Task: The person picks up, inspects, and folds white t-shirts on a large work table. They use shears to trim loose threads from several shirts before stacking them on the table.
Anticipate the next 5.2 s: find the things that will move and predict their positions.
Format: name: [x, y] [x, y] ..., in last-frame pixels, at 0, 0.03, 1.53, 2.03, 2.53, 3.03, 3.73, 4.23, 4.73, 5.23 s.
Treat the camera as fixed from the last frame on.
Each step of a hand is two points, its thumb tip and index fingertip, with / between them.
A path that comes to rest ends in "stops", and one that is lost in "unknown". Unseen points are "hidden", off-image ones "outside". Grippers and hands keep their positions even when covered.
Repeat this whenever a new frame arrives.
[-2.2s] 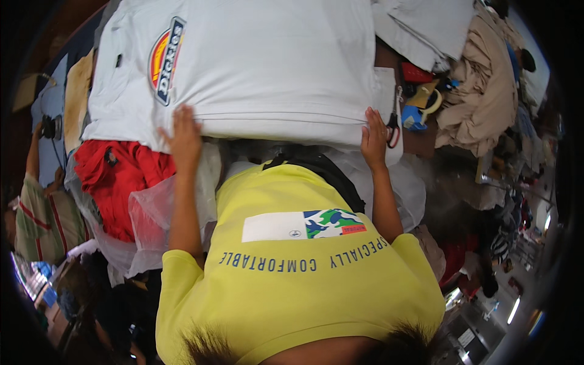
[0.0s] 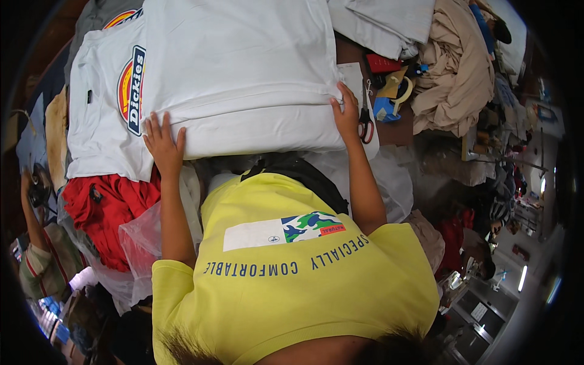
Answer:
shears with red and black handles: [366, 117] [366, 117] [366, 117] [363, 115] [366, 121] [296, 118] [297, 120] [291, 114] [281, 107] [278, 103]
left hand: [182, 128]/[163, 113] [182, 128]/[160, 114] [292, 107]/[288, 102] [263, 104]/[264, 99] [265, 106]/[260, 92] [267, 105]/[256, 87] [261, 102]/[254, 92] [260, 101]/[254, 89] stops
right hand: [332, 99]/[339, 84] [332, 99]/[339, 84] [302, 68]/[302, 62] [361, 129]/[368, 120] [362, 129]/[369, 118] [296, 144]/[307, 116] [299, 136]/[302, 116] [295, 132]/[296, 111] [281, 132]/[291, 106] [277, 129]/[288, 100]

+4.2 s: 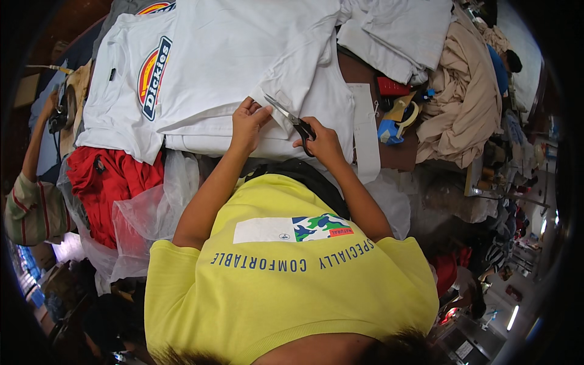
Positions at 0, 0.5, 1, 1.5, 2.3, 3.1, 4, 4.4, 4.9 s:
white sleeveless Dickies shirt: [254, 47] [251, 46] [250, 45] [249, 43] [249, 43] [249, 60] [243, 64] [271, 54] [265, 75]
shears with red and black handles: [296, 121] [286, 112] [283, 107] [286, 110] [280, 105] [380, 122] [368, 143] stops
left hand: [269, 107]/[266, 96] [268, 106]/[265, 93] [272, 107]/[269, 93] [272, 108]/[270, 93] [275, 112]/[272, 99] [298, 163]/[316, 154] [222, 155]/[219, 149] [272, 100]/[272, 83] [243, 106]/[244, 94]
right hand: [299, 142]/[303, 122] [285, 140]/[298, 117] [281, 136]/[296, 110] [284, 134]/[297, 111] [280, 133]/[296, 108] [373, 136]/[384, 124] [260, 65]/[259, 59] [279, 54]/[277, 45] [263, 131]/[261, 115]

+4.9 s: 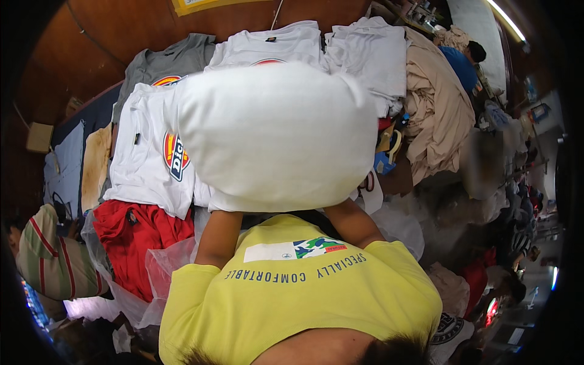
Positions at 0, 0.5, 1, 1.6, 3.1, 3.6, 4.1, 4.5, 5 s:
white sleeveless Dickies shirt: [276, 135] [268, 187] [287, 141] [265, 129] [254, 88] outside [263, 115] [273, 128] [265, 132]
left hand: [263, 162]/[261, 153] [238, 183]/[238, 163] [240, 178]/[239, 161] [164, 35]/[154, 28] [112, 116]/[120, 73] unknown
right hand: [282, 179]/[278, 168] [304, 155]/[291, 140] [312, 145]/[298, 140] [331, 35]/[326, 26] [489, 61]/[485, 33] unknown

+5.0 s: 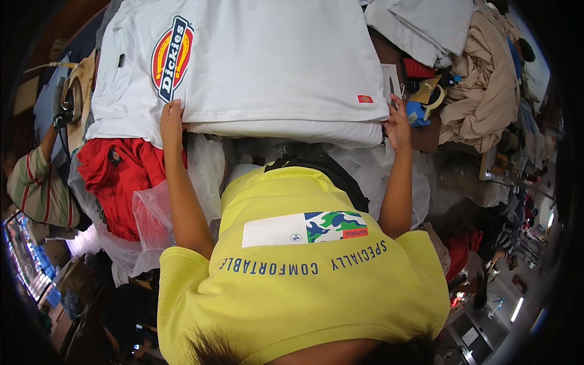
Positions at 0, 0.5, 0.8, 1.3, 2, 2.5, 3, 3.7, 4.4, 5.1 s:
white sleeveless Dickies shirt: [281, 46] [289, 50] [291, 62] [284, 87] [290, 72] [290, 70] [287, 119] [291, 155] [299, 171] [286, 92]
left hand: [177, 102]/[179, 103] [185, 84]/[179, 74] [180, 112]/[177, 103] [224, 178]/[224, 178] [225, 68]/[221, 57] [208, 90]/[202, 81] [207, 119]/[200, 112] [247, 164]/[251, 158] [141, 185]/[162, 168] [200, 24]/[217, 32]
right hand: [391, 109]/[391, 95] [378, 110]/[384, 99] [373, 132]/[377, 124] [353, 178]/[358, 174] [352, 56]/[354, 56] [351, 89]/[357, 79] [382, 108]/[377, 113] [338, 175]/[337, 171] [457, 191]/[435, 164] [372, 31]/[341, 37]

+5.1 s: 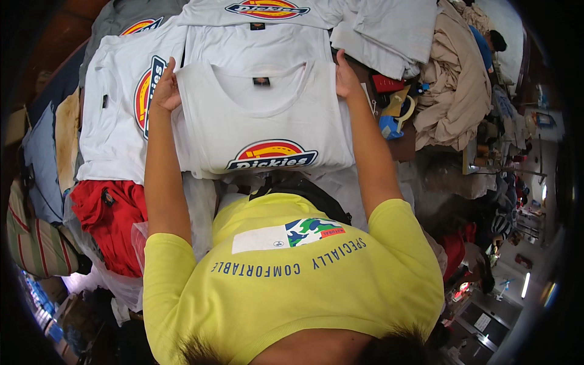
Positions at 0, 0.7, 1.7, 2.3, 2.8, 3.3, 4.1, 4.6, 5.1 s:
white sleeveless Dickies shirt: [263, 123] [265, 126] [262, 134] [267, 127] [262, 131] [261, 128] [261, 125] [273, 117] [283, 121]
left hand: [177, 62]/[194, 69] [198, 178]/[189, 171] [173, 183]/[172, 181] [229, 133]/[217, 109] [213, 77]/[206, 67] [210, 67]/[195, 66] [204, 65]/[195, 64] [310, 62]/[311, 55] [322, 64]/[315, 60]
right hand: [339, 52]/[311, 62] [351, 163]/[351, 159] [352, 165]/[358, 165] [293, 123]/[299, 102] [301, 70]/[306, 58] [299, 61]/[312, 62] [303, 59]/[312, 62] [349, 129]/[348, 127] [336, 171]/[349, 162]

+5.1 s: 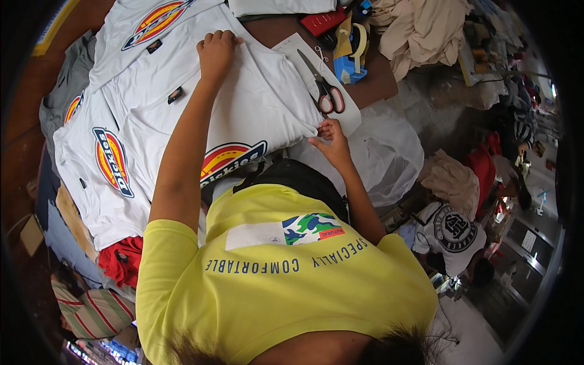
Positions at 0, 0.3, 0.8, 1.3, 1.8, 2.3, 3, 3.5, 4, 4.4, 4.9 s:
white sleeveless Dickies shirt: [228, 119] [228, 117] [229, 116] [208, 129] [207, 131] [205, 130] [201, 135] [219, 158] [222, 160] [223, 154] [207, 140]
left hand: [240, 39]/[231, 39] [239, 31]/[231, 31] [233, 35]/[227, 34] [145, 88]/[141, 85] [127, 116]/[124, 121] [132, 106]/[127, 111] [129, 132]/[122, 132] [175, 198]/[172, 195] [179, 202]/[174, 205] [177, 196]/[182, 196] [115, 148]/[122, 133]
right hand: [309, 141]/[321, 125] [309, 140]/[316, 124] [314, 139]/[315, 135] [280, 111]/[279, 99] [217, 53]/[214, 34] [217, 44]/[219, 36] [227, 49]/[228, 42] [283, 118]/[282, 111] [286, 122]/[288, 115] [283, 130]/[282, 117] [237, 91]/[232, 59]

